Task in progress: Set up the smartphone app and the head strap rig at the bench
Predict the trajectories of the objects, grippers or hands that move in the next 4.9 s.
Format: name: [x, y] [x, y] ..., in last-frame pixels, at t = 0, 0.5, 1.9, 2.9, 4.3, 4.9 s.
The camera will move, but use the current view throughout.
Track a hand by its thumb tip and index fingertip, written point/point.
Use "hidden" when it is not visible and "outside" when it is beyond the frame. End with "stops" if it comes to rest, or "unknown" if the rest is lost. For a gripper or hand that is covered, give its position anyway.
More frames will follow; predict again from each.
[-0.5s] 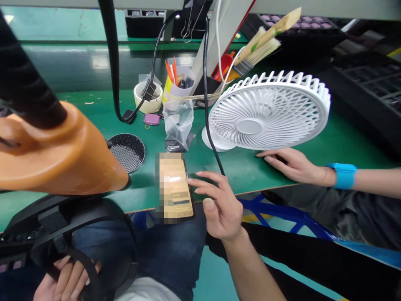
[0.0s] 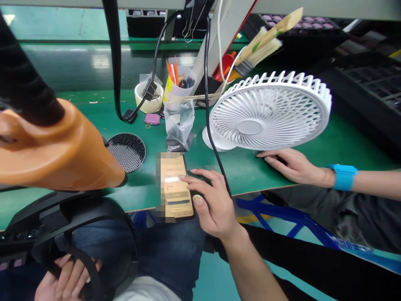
left hand: [68, 257]/[67, 266] [68, 258]/[73, 258] [68, 257]/[76, 251] [66, 255]/[70, 260] [66, 256]/[68, 264] [68, 259]/[72, 258]
right hand: [194, 196]/[187, 189] [198, 204]/[191, 201] [199, 195]/[191, 192] [204, 212]/[193, 210] [202, 202]/[196, 198] [193, 189]/[187, 183]

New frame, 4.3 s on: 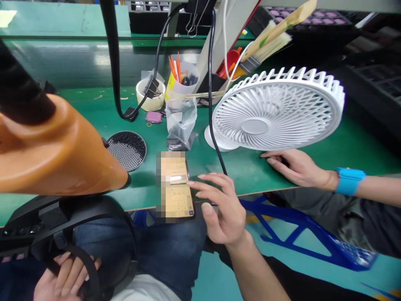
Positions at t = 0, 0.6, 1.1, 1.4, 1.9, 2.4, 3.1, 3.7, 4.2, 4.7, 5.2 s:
left hand: [66, 252]/[69, 260] [69, 255]/[73, 255] [67, 254]/[70, 258] [67, 253]/[68, 261] [69, 253]/[70, 260] [69, 259]/[73, 258] [68, 256]/[69, 259] [67, 256]/[64, 266] [67, 256]/[63, 267] [68, 255]/[59, 272] [65, 256]/[58, 272]
right hand: [203, 202]/[197, 198] [194, 189]/[188, 182] [199, 190]/[192, 185] [193, 188]/[187, 178] [192, 185]/[184, 175] [193, 185]/[186, 177] [203, 193]/[196, 189] [211, 221]/[200, 220] [198, 219]/[188, 215] [206, 210]/[198, 210] [208, 225]/[197, 224]

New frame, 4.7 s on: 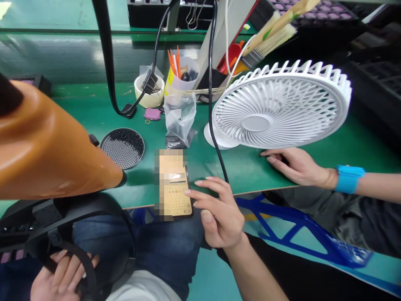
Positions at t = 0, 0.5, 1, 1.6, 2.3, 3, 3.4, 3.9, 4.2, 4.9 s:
left hand: [66, 252]/[57, 269] [63, 253]/[56, 268] [61, 258]/[58, 265] [62, 257]/[58, 263] [62, 254]/[59, 263] [63, 256]/[62, 256] [62, 254]/[59, 261] [62, 257]/[59, 260] [62, 257]/[60, 261] [64, 256]/[63, 257]
right hand: [204, 209]/[196, 208] [205, 224]/[194, 223] [200, 221]/[190, 222] [199, 213]/[190, 213] [207, 223]/[193, 219] [204, 218]/[192, 215] [204, 218]/[192, 215] [203, 218]/[192, 215] [204, 216]/[192, 213] [203, 205]/[195, 201]

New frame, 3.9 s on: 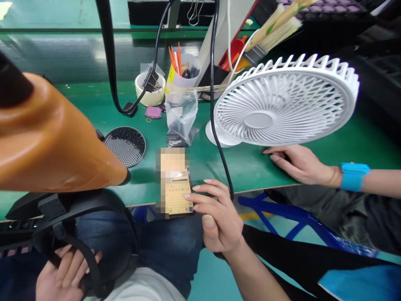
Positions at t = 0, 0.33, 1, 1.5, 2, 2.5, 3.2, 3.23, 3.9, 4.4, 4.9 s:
right hand: [207, 215]/[195, 212] [207, 213]/[195, 211] [205, 202]/[197, 199] [191, 183]/[185, 175] [188, 181]/[182, 172] [191, 180]/[184, 170] [191, 180]/[185, 173] [191, 180]/[185, 174] [184, 186]/[179, 175] [194, 187]/[187, 179] [200, 209]/[191, 208]

